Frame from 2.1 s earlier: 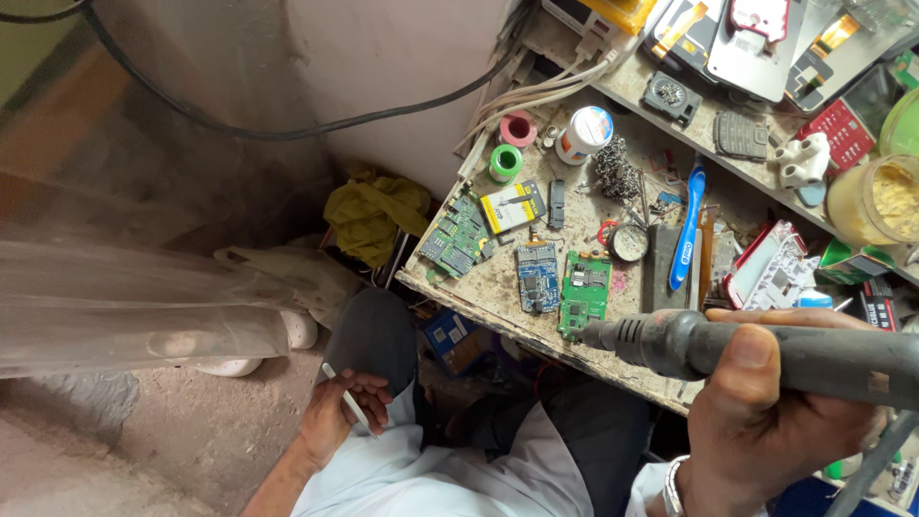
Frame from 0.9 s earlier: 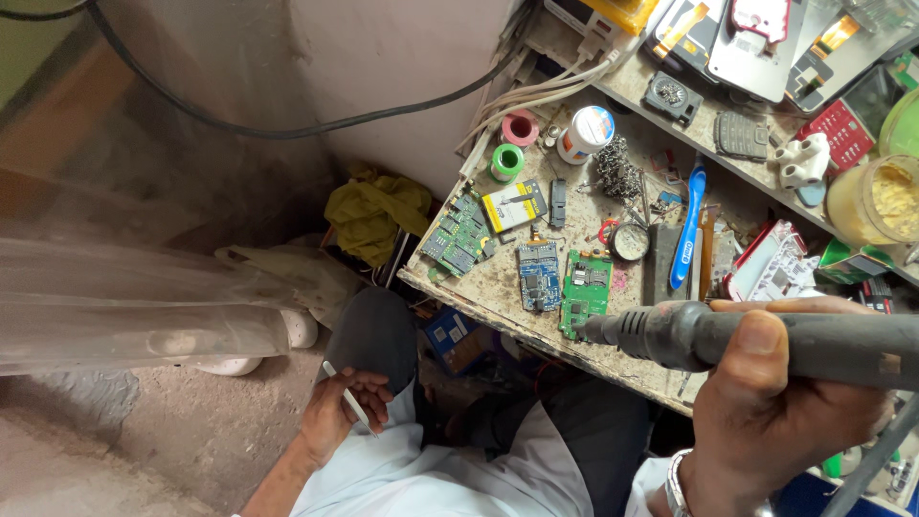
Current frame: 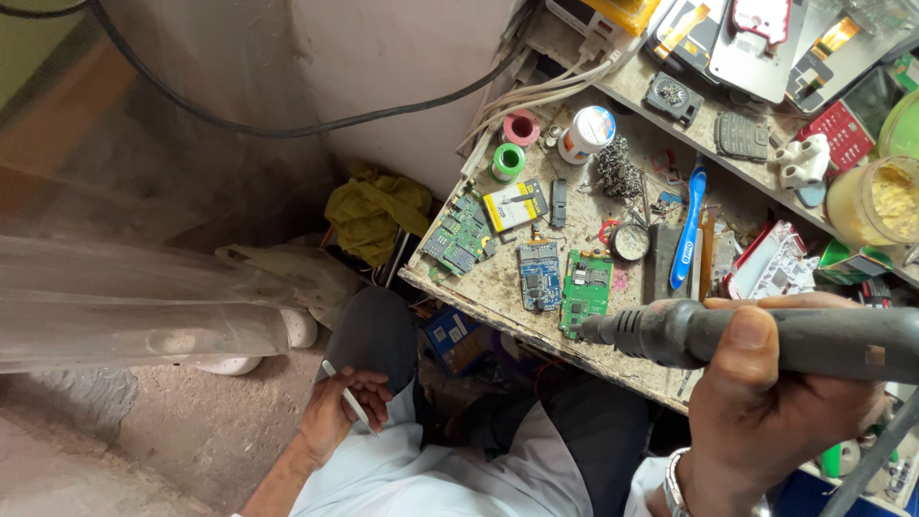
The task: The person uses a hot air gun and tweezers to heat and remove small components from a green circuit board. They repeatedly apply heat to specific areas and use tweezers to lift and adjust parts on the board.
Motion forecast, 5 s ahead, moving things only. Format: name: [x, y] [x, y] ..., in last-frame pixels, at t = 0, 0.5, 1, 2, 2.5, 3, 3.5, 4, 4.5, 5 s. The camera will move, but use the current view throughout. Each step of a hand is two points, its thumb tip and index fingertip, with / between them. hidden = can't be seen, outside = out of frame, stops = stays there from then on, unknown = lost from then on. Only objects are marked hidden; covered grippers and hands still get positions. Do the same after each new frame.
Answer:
grey hot air gun: [729, 336] [733, 336] [732, 336] [837, 376] [901, 383] outside outside outside outside outside
metal tweezers: [349, 396] [349, 396] [349, 396] [349, 396] [381, 359] [466, 292] [480, 317] [479, 305] [485, 290] [475, 290]
left hand: [349, 359]/[390, 375] [348, 360]/[389, 375] [349, 359]/[389, 374] [345, 360]/[387, 373] [334, 315]/[408, 346] [508, 314]/[511, 293] [526, 332]/[529, 318] [521, 319]/[524, 311] [523, 306]/[527, 299] [515, 311]/[520, 300]
right hand: [749, 330]/[741, 333] [750, 322]/[749, 325] [748, 325]/[751, 329] outside/[876, 359] [861, 408]/[853, 345] [855, 409]/[848, 342] [885, 389]/[841, 317] outside outside outside

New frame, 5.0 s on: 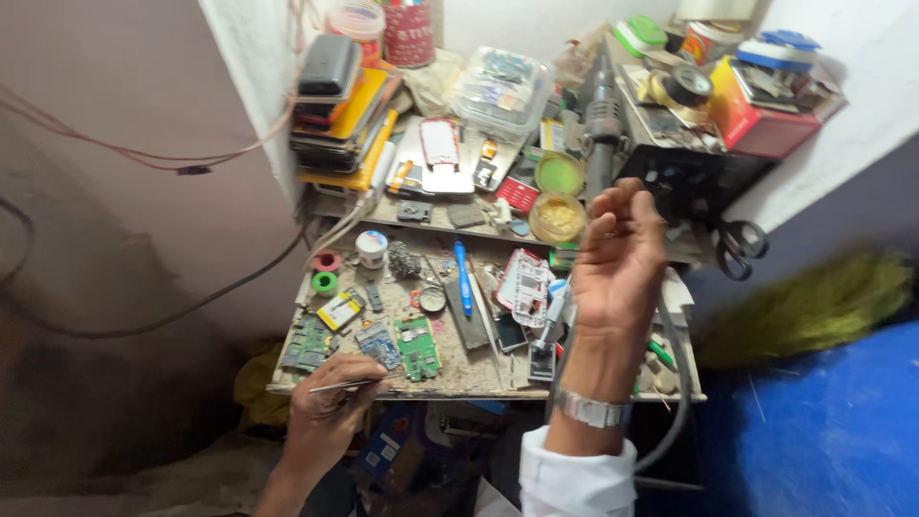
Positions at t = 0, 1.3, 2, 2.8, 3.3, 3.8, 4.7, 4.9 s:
metal tweezers: [345, 385] [408, 465] [470, 427] [468, 420] stops
left hand: [386, 387]/[382, 376] [437, 460]/[425, 425] [329, 495]/[285, 459] [333, 478]/[281, 447] stops
right hand: [646, 198]/[632, 187] [425, 451]/[432, 419] [445, 412]/[446, 392] [439, 401]/[443, 388] stops

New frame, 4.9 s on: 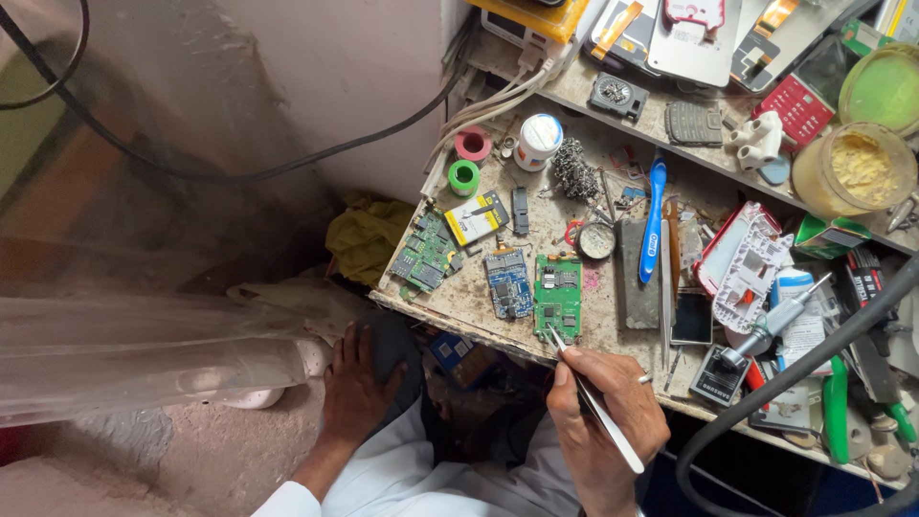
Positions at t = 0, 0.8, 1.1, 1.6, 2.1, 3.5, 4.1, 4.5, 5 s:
metal tweezers: [596, 401] [596, 401] [600, 403] [627, 386] [636, 366] [641, 363] [644, 395] [654, 392] [665, 389]
left hand: [408, 360]/[365, 316] [410, 360]/[365, 315] [410, 361]/[366, 315] [412, 362]/[368, 313] [417, 363]/[365, 309] [419, 382]/[365, 314] [418, 392]/[361, 324] [415, 394]/[366, 330] [390, 365]/[336, 328]
right hand: [563, 365]/[573, 353] [564, 365]/[574, 352] [566, 366]/[577, 353] [595, 357]/[611, 347] [601, 340]/[610, 333] [614, 331]/[623, 325] [612, 353]/[617, 341] [601, 343]/[614, 329] [614, 373]/[641, 340]

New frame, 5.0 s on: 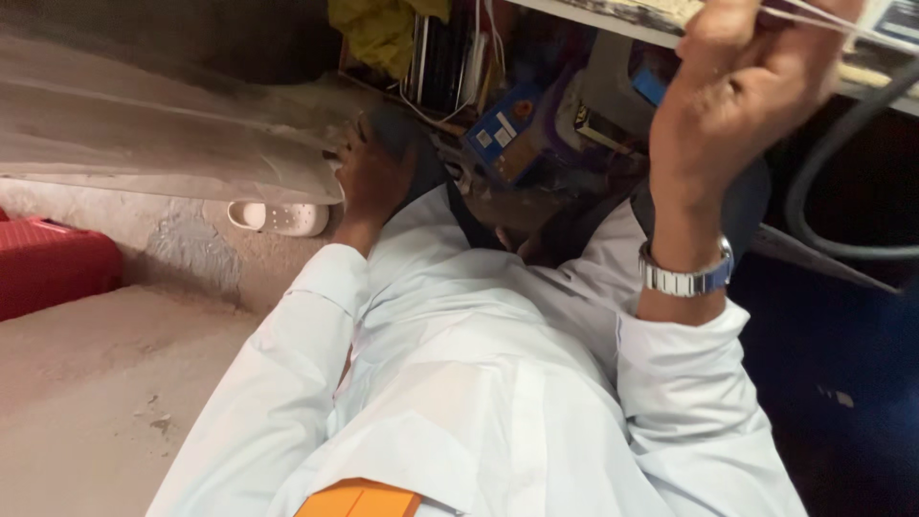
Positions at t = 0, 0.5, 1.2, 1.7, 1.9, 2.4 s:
metal tweezers: [811, 14] [776, 65] [752, 28] [764, 28] [756, 30] [788, 48]
left hand: [425, 136]/[359, 97] [430, 128]/[369, 80] [431, 117]/[371, 74] [422, 138]/[368, 97] [421, 133]/[364, 92] [422, 142]/[366, 99]
right hand: [731, 1]/outside [734, 5]/[738, 18] outside/[716, 2] [728, 4]/[729, 7] outside [740, 1]/[745, 1]

